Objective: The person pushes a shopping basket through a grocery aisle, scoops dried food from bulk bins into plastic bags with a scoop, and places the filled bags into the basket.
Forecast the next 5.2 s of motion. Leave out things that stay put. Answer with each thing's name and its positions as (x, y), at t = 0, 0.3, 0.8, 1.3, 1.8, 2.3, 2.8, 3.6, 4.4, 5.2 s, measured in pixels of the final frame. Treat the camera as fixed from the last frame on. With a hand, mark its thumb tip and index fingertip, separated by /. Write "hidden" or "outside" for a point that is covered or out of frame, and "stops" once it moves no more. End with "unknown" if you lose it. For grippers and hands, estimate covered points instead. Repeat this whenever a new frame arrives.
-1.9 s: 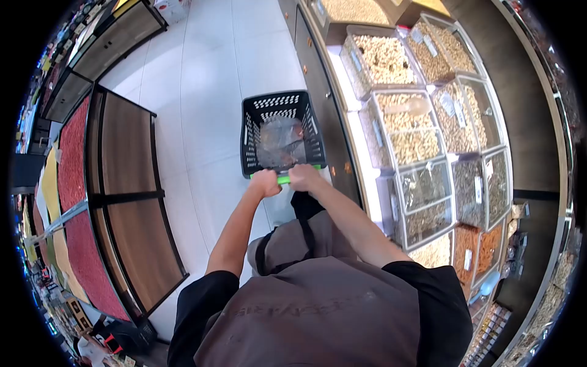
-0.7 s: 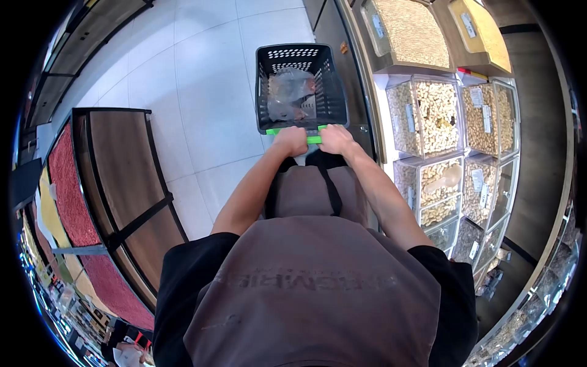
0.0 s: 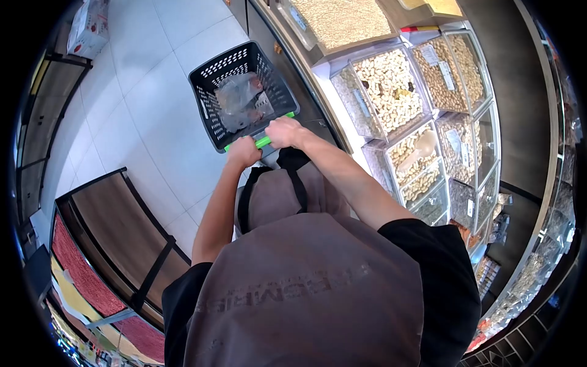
black shopping basket with green handle: (243, 96) (241, 97) (242, 111) (253, 113) (280, 113) stops
clear plastic bag for peanuts: (235, 96) (235, 96) (235, 96) (235, 96) (235, 96) (211, 102) (224, 113) (219, 101) (167, 105) (420, 143)
left hand: (259, 152)/(253, 150) (276, 137)/(266, 137) (320, 113)/(305, 103) (338, 109)/(333, 101) (262, 162)/(260, 163) (245, 137)/(245, 131) (243, 143)/(245, 143) (245, 146)/(246, 145) (232, 161)/(233, 152) (439, 110)/(439, 114)
right hand: (276, 142)/(279, 138) (286, 125)/(288, 121) (298, 80)/(300, 83) (310, 74)/(316, 67) (281, 145)/(281, 139) (255, 145)/(256, 147) (239, 104)/(238, 100) (253, 137)/(253, 138) (289, 141)/(290, 137) (423, 168)/(417, 147)

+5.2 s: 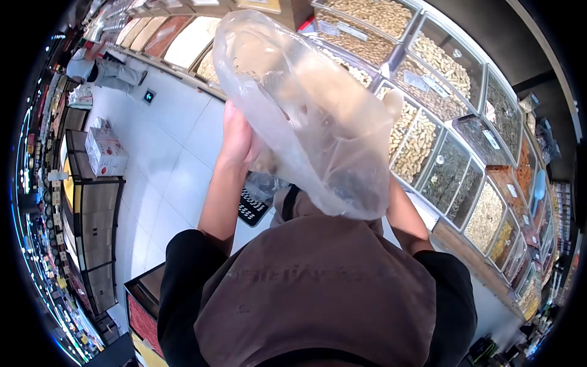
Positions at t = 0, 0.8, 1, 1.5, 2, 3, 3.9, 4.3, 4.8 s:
clear plastic bag for peanuts: (303, 119) (324, 102) (323, 95) (322, 88) (324, 87) (338, 3) (467, 197) (472, 205) (483, 206)
left hand: (248, 91)/(264, 90) (284, 115)/(279, 103) (301, 134)/(290, 112) (288, 106)/(287, 105) (284, 77)/(280, 83) outside (430, 203)/(433, 201) (425, 161)/(427, 148) (408, 142)/(399, 143)
right hand: (343, 136)/(335, 120) (342, 109)/(332, 114) (346, 96)/(336, 101) (353, 100)/(355, 98) (359, 81)/(357, 84) outside (463, 243)/(461, 242) (480, 243)/(478, 244) (456, 180)/(452, 187)

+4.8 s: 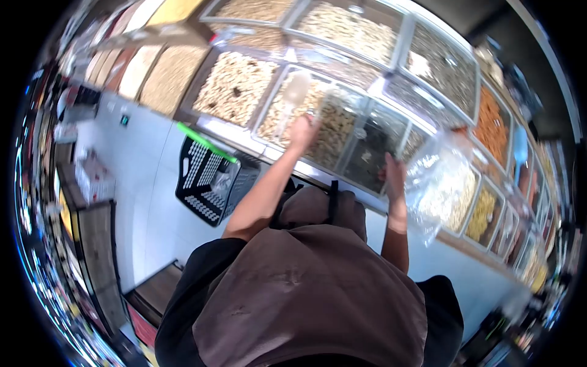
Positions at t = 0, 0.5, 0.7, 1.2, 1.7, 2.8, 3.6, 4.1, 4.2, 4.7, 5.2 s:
clear plastic bag for peanuts: (438, 183) (438, 183) (438, 183) (438, 183) (438, 183) (438, 183) (438, 183) (437, 181) (437, 184) (354, 199) hidden
clear bin lid with knob: (353, 133) (368, 124) (300, 109) (228, 83) (233, 84) stops
left hand: (319, 123)/(312, 125) (308, 124)/(304, 110) (244, 114)/(244, 99) (190, 93)/(185, 82) (192, 86)/(189, 77) (191, 86)/(189, 79) (230, 130)/(219, 123) (265, 178)/(268, 183) (267, 182)/(271, 186) (239, 217)/(243, 217) (206, 203)/(208, 201)
right hand: (387, 154)/(385, 163) (405, 143)/(404, 144) (350, 118)/(353, 121) (243, 87)/(244, 89) (253, 92)/(253, 92) (240, 90)/(256, 86) (254, 173)/(262, 152) (410, 189)/(421, 181) (410, 186)/(422, 178) (232, 176)/(234, 165) (199, 155)/(207, 154)

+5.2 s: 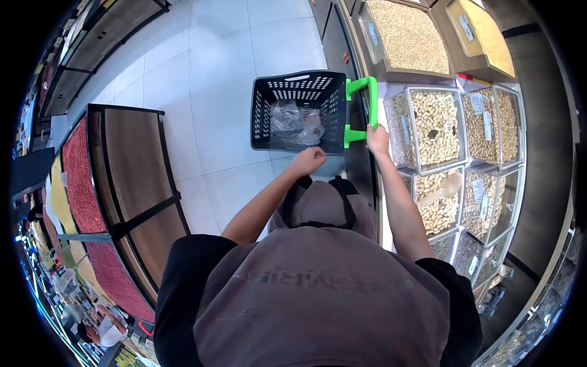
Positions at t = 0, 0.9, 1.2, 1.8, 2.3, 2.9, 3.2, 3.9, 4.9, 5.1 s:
black shopping basket with green handle: (300, 111) (290, 117) (287, 96) (283, 51) (274, 26) outside outside outside outside outside
left hand: (324, 159)/(322, 155) (313, 176)/(308, 174) (288, 151)/(285, 148) (275, 68)/(269, 68) (267, 23)/(263, 26) outside outside outside outside outside
right hand: (369, 124)/(372, 131) (333, 166)/(333, 161) (310, 146)/(312, 142) (289, 63)/(295, 62) (282, 19)/(286, 19) outside outside outside outside outside

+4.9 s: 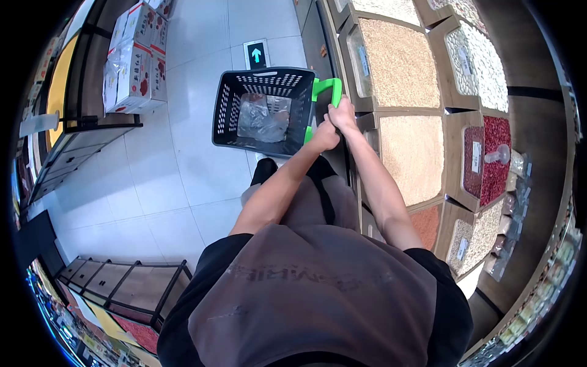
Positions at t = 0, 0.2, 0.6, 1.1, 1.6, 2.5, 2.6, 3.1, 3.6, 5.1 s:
black shopping basket with green handle: (266, 110) (274, 118) (285, 122) (285, 122) (285, 122) (285, 122) (285, 122) (288, 120) (281, 137) (297, 260)
clear plastic bag of dark red dried food: (253, 114) (253, 114) (253, 114) (253, 114) (261, 123) (265, 135) stops
left hand: (340, 130)/(338, 120) (355, 136)/(357, 128) (344, 136)/(345, 127) (262, 135)/(251, 132) (258, 142)/(261, 144) (264, 158)/(258, 160) (261, 162)/(254, 167) (360, 114)/(359, 120) (343, 179)/(336, 177) (287, 268)/(290, 266)
right hand: (331, 104)/(338, 101) (345, 109)/(350, 104) (312, 113)/(318, 105) (275, 120)/(281, 112) (268, 129)/(269, 132) (297, 156)/(302, 155) (299, 164)/(304, 161) (318, 201)/(319, 198) (342, 211)/(357, 204) (277, 266)/(275, 263)

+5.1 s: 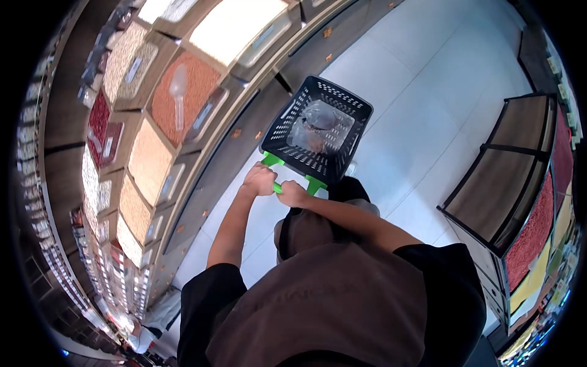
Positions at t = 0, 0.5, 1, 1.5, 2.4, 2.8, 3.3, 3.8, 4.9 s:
black shopping basket with green handle: (317, 131) (365, 65) (401, 26) (428, 7) outside outside outside outside hidden
left hand: (271, 186)/(270, 182) (336, 81)/(333, 79) (387, 20)/(386, 22) outside outside outside outside unknown
right hand: (280, 192)/(284, 192) (347, 89)/(353, 92) (400, 31)/(404, 35) (431, 2)/(432, 6) outside outside outside unknown

